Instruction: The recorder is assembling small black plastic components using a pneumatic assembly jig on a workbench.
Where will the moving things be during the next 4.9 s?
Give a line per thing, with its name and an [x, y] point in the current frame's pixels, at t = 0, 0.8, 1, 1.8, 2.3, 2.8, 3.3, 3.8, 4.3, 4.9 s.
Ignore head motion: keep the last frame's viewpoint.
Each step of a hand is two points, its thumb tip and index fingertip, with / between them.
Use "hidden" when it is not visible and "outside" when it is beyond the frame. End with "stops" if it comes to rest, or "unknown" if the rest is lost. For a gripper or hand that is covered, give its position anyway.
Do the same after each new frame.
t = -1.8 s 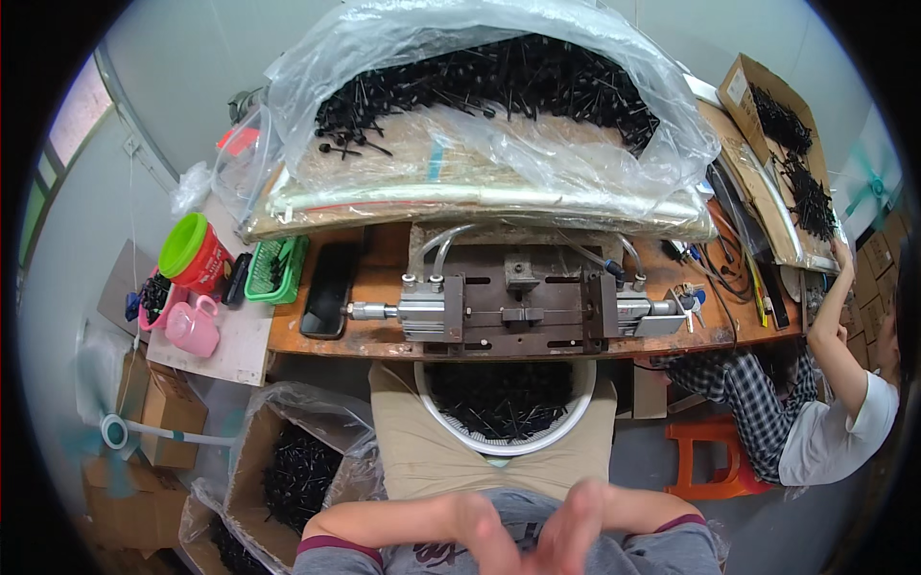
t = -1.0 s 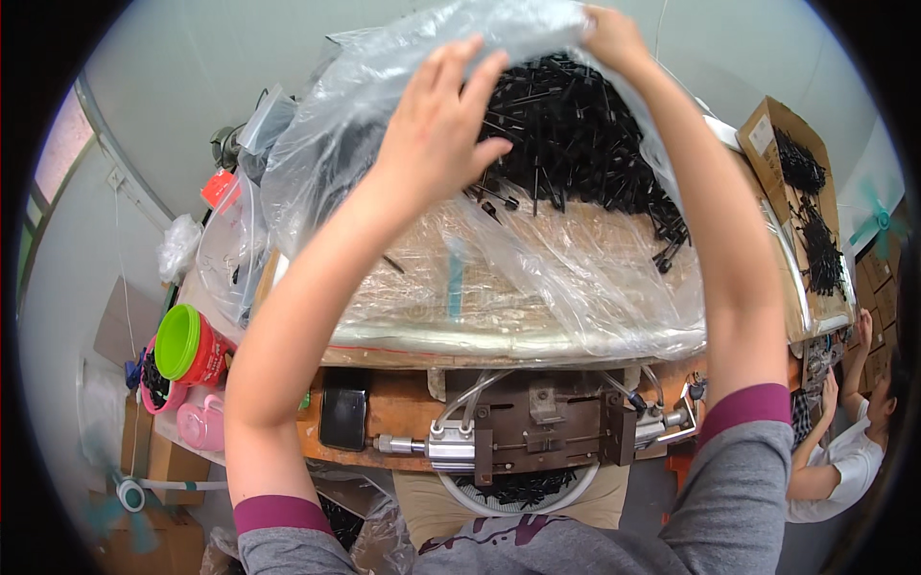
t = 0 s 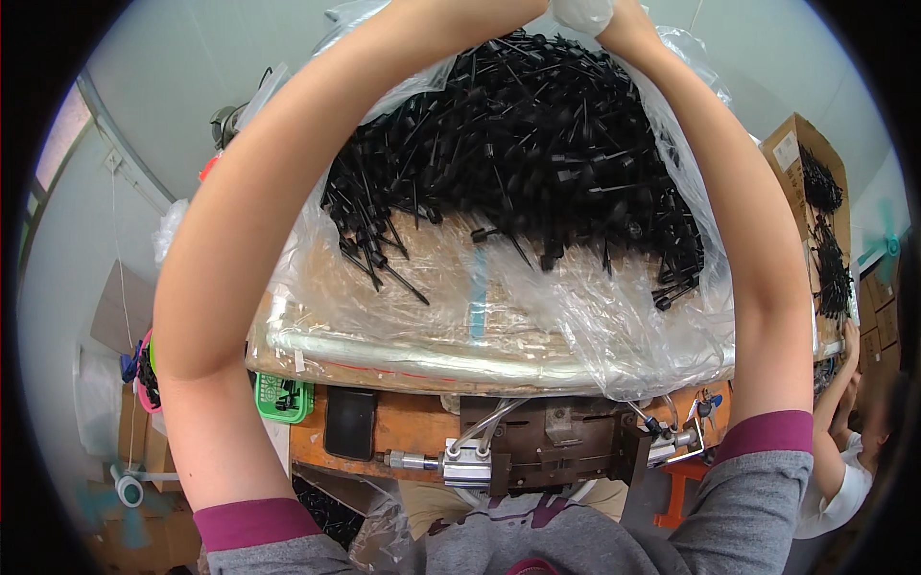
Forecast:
large clear plastic bag of black parts: [511, 158] [507, 134] [513, 144] [538, 229] [536, 188] [537, 201] [568, 300] [551, 291] [550, 330] [550, 330]
round white plastic basket: [524, 494] [524, 494] [524, 494] [524, 494] [524, 494] [524, 494] [520, 470] [523, 490] [538, 522] [538, 522]
black plastic stem with knob: hidden hidden hidden hidden hidden hidden hidden hidden [646, 304] [644, 425]
black plastic stem with knob: hidden hidden hidden hidden hidden hidden hidden hidden [591, 305] [554, 441]
left hand: outside [562, 238]/[556, 159] [556, 250]/[550, 176] [546, 183]/[547, 135] [485, 50]/[502, 10] [558, 522]/[573, 505] [498, 508]/[498, 505] [529, 538]/[533, 527] [592, 317]/[590, 292] [540, 471]/[556, 444]
right hand: [558, 5]/outside outside outside [571, 188]/[571, 167] [656, 350]/[663, 305] [733, 272]/[725, 257] [640, 330]/[644, 319] [685, 311]/[678, 303] [640, 305]/[645, 294] [627, 454]/[633, 433]

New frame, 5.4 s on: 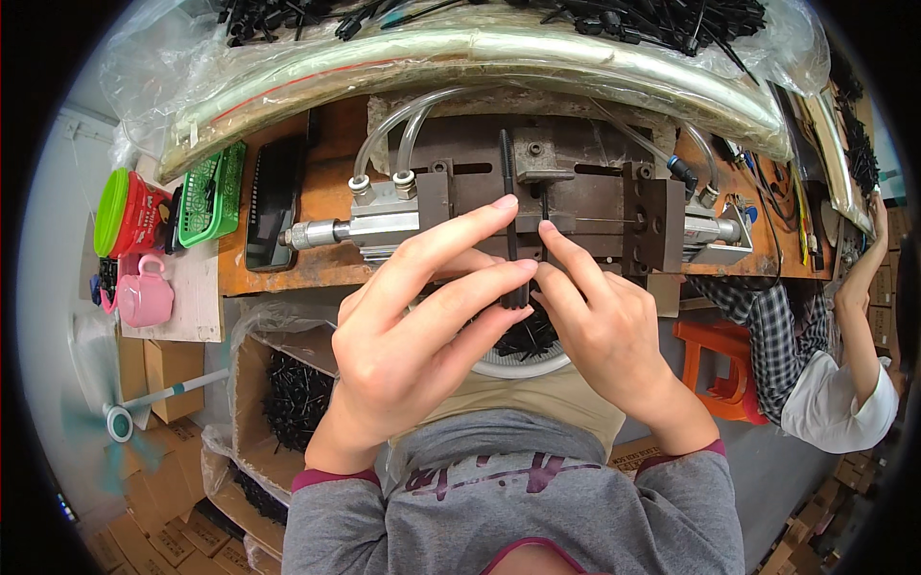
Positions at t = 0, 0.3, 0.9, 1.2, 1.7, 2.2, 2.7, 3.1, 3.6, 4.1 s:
black plastic stem with knob: [512, 230] [504, 220] [546, 208] [548, 212] hidden hidden hidden hidden hidden hidden
black plastic stem with knob: hidden hidden outside [714, 121] [545, 211] [547, 241] hidden hidden hidden hidden
black plastic stem with knob: hidden hidden hidden hidden hidden outside [526, 72] [546, 224] [546, 220] hidden
black plastic stem with knob: hidden hidden hidden hidden hidden hidden [607, 56] [634, 156] [647, 217] [543, 208]
left hand: [504, 317]/[516, 265] [505, 308]/[514, 260] [539, 302]/[545, 278] [551, 306]/[552, 273] outside outside [540, 141]/[553, 88] [551, 305]/[550, 275] [554, 313]/[546, 278] [435, 1]/outside
right hand: [555, 305]/[550, 272] [548, 295]/[548, 261] outside [665, 143]/[665, 70] [548, 299]/[551, 282] [610, 204]/[627, 173] [603, 75]/[598, 42] [618, 225]/[636, 176] [621, 284]/[645, 242] [556, 304]/[555, 284]

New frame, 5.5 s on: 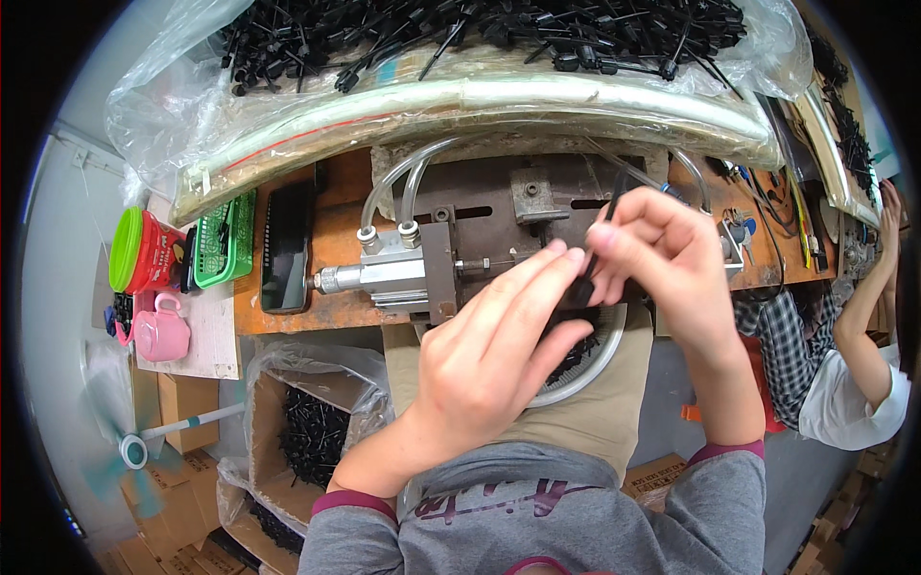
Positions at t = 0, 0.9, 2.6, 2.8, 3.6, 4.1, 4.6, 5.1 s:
black plastic stem with knob: [597, 244] [545, 254] hidden hidden hidden hidden hidden hidden
black plastic stem with knob: hidden hidden hidden hidden [549, 285] [544, 251] [542, 278] hidden
black plastic stem with knob: hidden hidden hidden [522, 391] [525, 411] [516, 368] [500, 299] [546, 243]
left hand: [573, 329]/[574, 275] [552, 330]/[551, 300] [488, 373]/[494, 361] [503, 394]/[514, 381] [522, 415]/[536, 406] [491, 399]/[521, 375] [508, 377]/[503, 336] [550, 334]/[549, 311]
right hand: [594, 221]/[591, 227] [609, 243]/[640, 201] unknown

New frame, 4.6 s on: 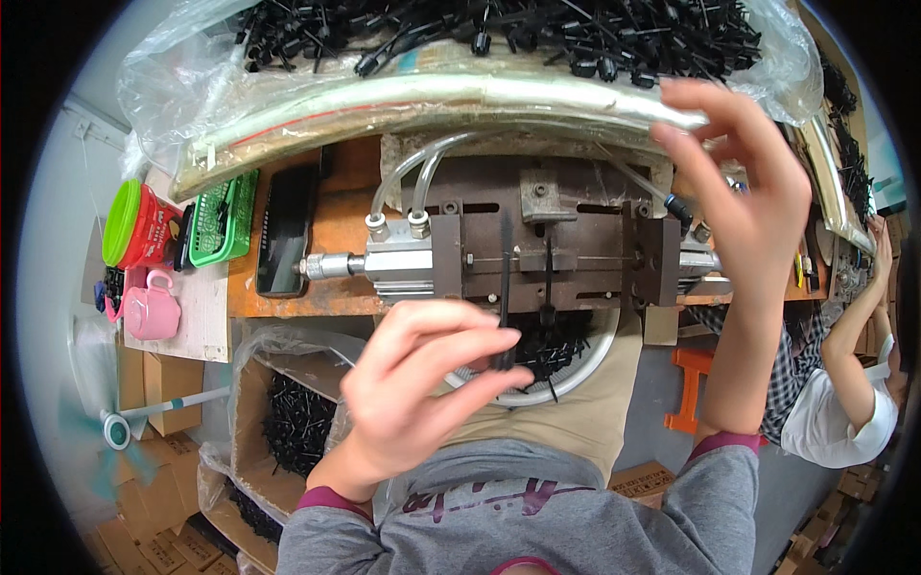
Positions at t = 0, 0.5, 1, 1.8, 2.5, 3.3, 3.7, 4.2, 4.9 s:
black plastic stem with knob: [505, 295] [550, 244] hidden hidden hidden hidden hidden hidden hidden
black plastic stem with knob: hidden [573, 6] [544, 271] [550, 242] hidden hidden hidden hidden hidden
black plastic stem with knob: hidden hidden hidden hidden [569, 270] [550, 286] hidden hidden hidden
black plastic stem with knob: hidden hidden hidden [609, 50] [714, 221] [603, 297] [548, 247] [545, 303] hidden
black plastic stem with knob: hidden hidden hidden hidden hidden hidden [478, 29] [484, 96] [549, 248]
left hand: [507, 373]/[508, 332] [547, 333]/[548, 310] [547, 328]/[547, 269] [542, 329]/[547, 304] [553, 357]/[564, 321] [535, 213]/[525, 182] [492, 40]/[474, 17] [489, 139]/[490, 98] [545, 337]/[549, 314]
right hand: [660, 135]/[663, 100] [591, 22]/[594, 14] [587, 222]/[572, 190] [630, 51]/[587, 13] [691, 220]/[673, 178] [592, 334]/[606, 309] [559, 330]/[555, 317] [540, 42]/[532, 17] outside

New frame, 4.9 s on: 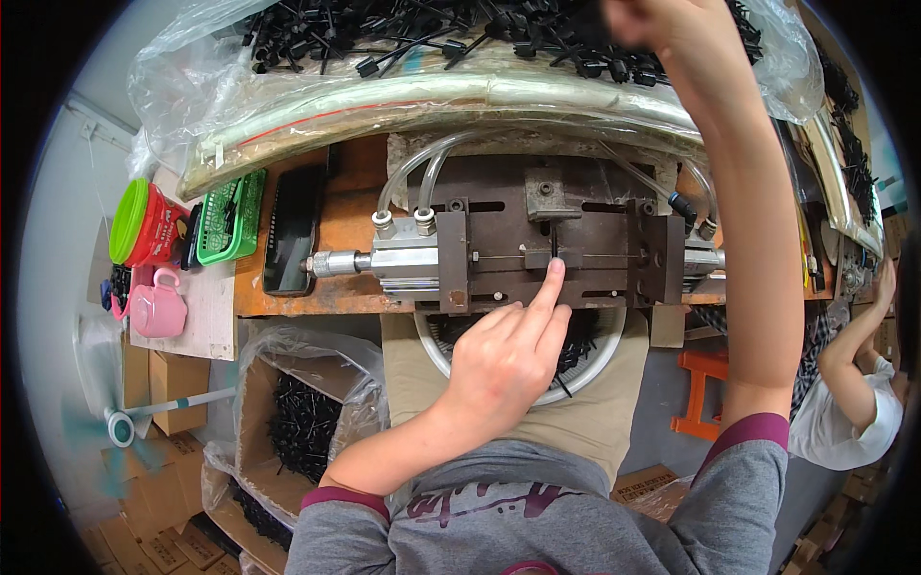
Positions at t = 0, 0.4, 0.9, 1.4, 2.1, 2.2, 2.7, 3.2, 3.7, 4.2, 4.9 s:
black plastic stem with knob: hidden [622, 206] [552, 265] [554, 269] hidden hidden hidden hidden hidden hidden hidden
black plastic stem with knob: hidden hidden hidden [603, 341] [554, 248] [555, 247] hidden hidden hidden hidden hidden
black plastic stem with knob: hidden [690, 142] [702, 236] [644, 272] [672, 266] [652, 280] [551, 245] [557, 273] hidden hidden hidden
black plastic stem with knob: hidden hidden hidden hidden hidden hidden hidden [547, 15] [544, 245] [552, 242] hidden
black plastic stem with knob: hidden hidden hidden hidden hidden hidden hidden hidden hidden [730, 16] [702, 257]
left hand: [551, 336]/[554, 313] [568, 343]/[568, 270] [543, 348]/[554, 320] [574, 360]/[583, 317] [552, 330]/[553, 308] [556, 336]/[556, 303] [529, 11]/[542, 12] [529, 46]/[520, 24] [547, 345]/[548, 316] [555, 331]/[555, 305] [559, 358]/[556, 330]
right hand: outside [671, 141]/[657, 150] [689, 241]/[683, 211] [614, 331]/[620, 302] [622, 319]/[660, 280] [616, 328]/[639, 303] [566, 326]/[561, 315] [652, 176]/[666, 148] [622, 51]/[615, 30] [692, 11]/[679, 6] [661, 235]/[646, 228]

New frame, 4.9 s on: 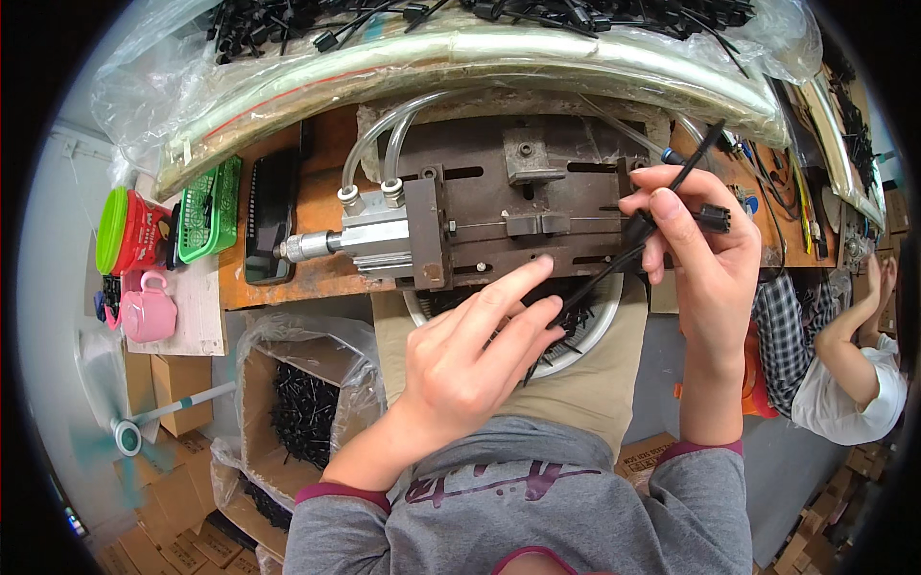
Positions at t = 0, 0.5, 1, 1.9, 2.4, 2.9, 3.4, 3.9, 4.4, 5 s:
black plastic stem with knob: [597, 280] [540, 224] [541, 246] hidden hidden hidden hidden hidden hidden hidden
black plastic stem with knob: [676, 183] [689, 235] [606, 325] [540, 219] hidden hidden hidden hidden hidden hidden
black plastic stem with knob: [702, 217] [709, 265] [652, 301] [650, 265] [537, 211] [544, 240] hidden hidden hidden hidden
black plastic stem with knob: hidden hidden hidden hidden [477, 5] [520, 55] [526, 225] [538, 222] hidden hidden
black plastic stem with knob: hidden hidden hidden hidden hidden hidden hidden [613, 128] [537, 210] [542, 243]
left hand: [551, 331]/[544, 302] [531, 313]/[526, 282] [574, 342]/[581, 306] [544, 311]/[550, 270] [490, 26]/[477, 7] [452, 106]/[447, 80] [532, 315]/[530, 287] [556, 312]/[549, 276] outside outside
right hand: [656, 194]/[638, 187] [674, 230]/[658, 236] [601, 282]/[607, 281] [616, 323]/[650, 282] [557, 304]/[555, 289] [605, 151]/[622, 121] [552, 21]/[555, 18] [601, 205]/[601, 165] [548, 299]/[544, 278] [605, 215]/[619, 191]

